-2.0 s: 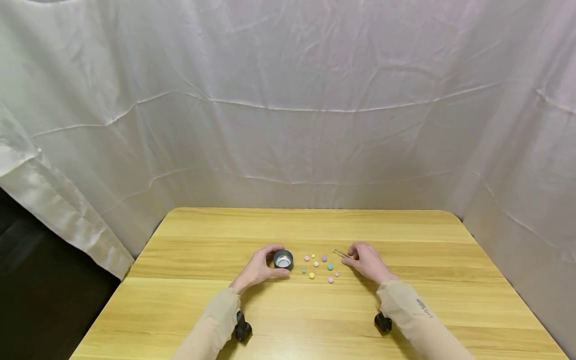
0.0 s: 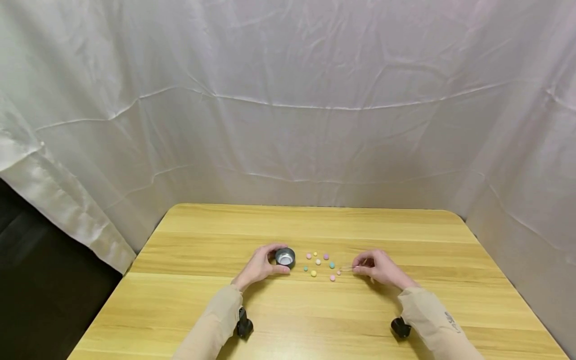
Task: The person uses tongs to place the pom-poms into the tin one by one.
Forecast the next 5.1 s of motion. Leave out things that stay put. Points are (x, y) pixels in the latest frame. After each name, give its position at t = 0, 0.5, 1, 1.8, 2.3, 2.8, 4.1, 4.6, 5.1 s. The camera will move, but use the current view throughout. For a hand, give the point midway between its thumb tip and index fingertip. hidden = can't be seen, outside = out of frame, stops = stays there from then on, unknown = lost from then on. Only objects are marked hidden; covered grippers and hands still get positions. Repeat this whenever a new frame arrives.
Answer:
small metal tongs: (353, 268) (352, 269) (352, 269) (341, 254) (325, 249) (314, 249) (304, 249) stops
small pale pink pom-pom: (339, 273) (339, 273) (339, 273) (328, 258) (311, 252) (300, 252) (290, 253) stops
right hand: (355, 270) (353, 271) (353, 270) (342, 256) (327, 250) (316, 250) (305, 249) stops

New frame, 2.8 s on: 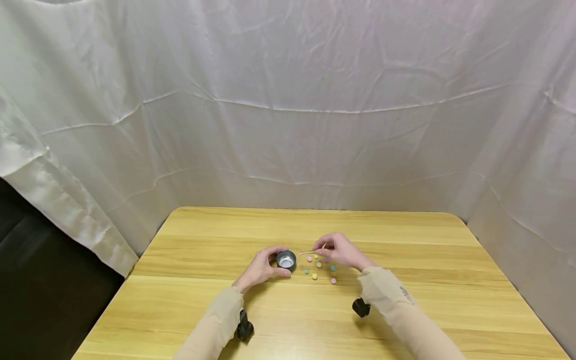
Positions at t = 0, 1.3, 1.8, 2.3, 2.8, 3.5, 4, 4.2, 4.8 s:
small metal tongs: (314, 251) (304, 252) (304, 251) (304, 253) (305, 254) (311, 253) (337, 256) (345, 258) (346, 264)
right hand: (316, 252) (306, 251) (306, 251) (305, 253) (306, 255) (314, 254) (338, 257) (346, 259) (347, 265)

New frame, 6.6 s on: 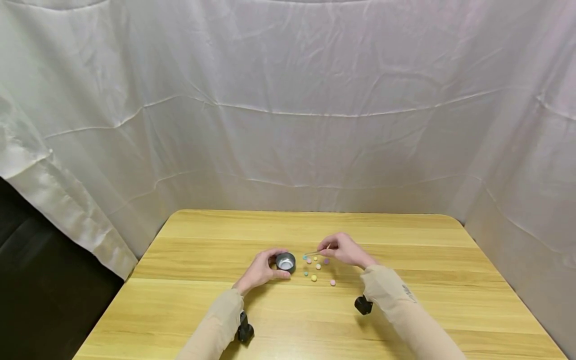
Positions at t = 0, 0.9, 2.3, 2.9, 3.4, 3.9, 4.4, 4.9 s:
small metal tongs: (319, 252) (307, 253) (305, 254) (310, 253) (328, 253) (342, 256) stops
large teal pom-pom: (305, 258) (293, 258) stops
right hand: (321, 252) (308, 253) (307, 255) (312, 254) (329, 254) (343, 258) stops

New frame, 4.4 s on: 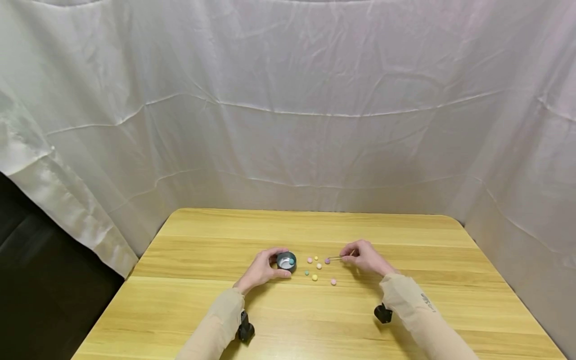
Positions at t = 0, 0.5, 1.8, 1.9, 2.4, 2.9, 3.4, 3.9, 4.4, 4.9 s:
small metal tongs: (342, 257) (340, 257) (335, 253) (335, 253) (330, 252) (326, 253) (323, 254) (320, 255) (315, 257) (313, 259)
purple pom-pom: (328, 261) (327, 261) (322, 258) (320, 257) (315, 256) (312, 258) (309, 258) (306, 259) (301, 261) (299, 263)
right hand: (343, 259) (341, 258) (337, 255) (336, 255) (331, 254) (328, 254) (325, 254) (321, 256) (316, 258) (314, 260)

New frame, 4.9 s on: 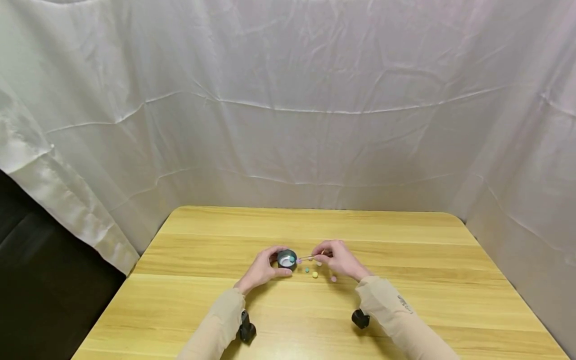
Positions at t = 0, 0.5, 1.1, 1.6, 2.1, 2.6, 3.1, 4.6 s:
small metal tongs: (313, 257) (310, 257) (307, 255) (311, 253) (333, 256) (334, 258) (332, 257) (318, 251)
pinkish white pom-pom: (320, 263) (320, 263) (320, 263) (320, 263) (320, 263) (320, 263) (319, 262) (304, 256)
right hand: (314, 257) (312, 258) (308, 254) (313, 254) (335, 258) (335, 260) (334, 258) (320, 252)

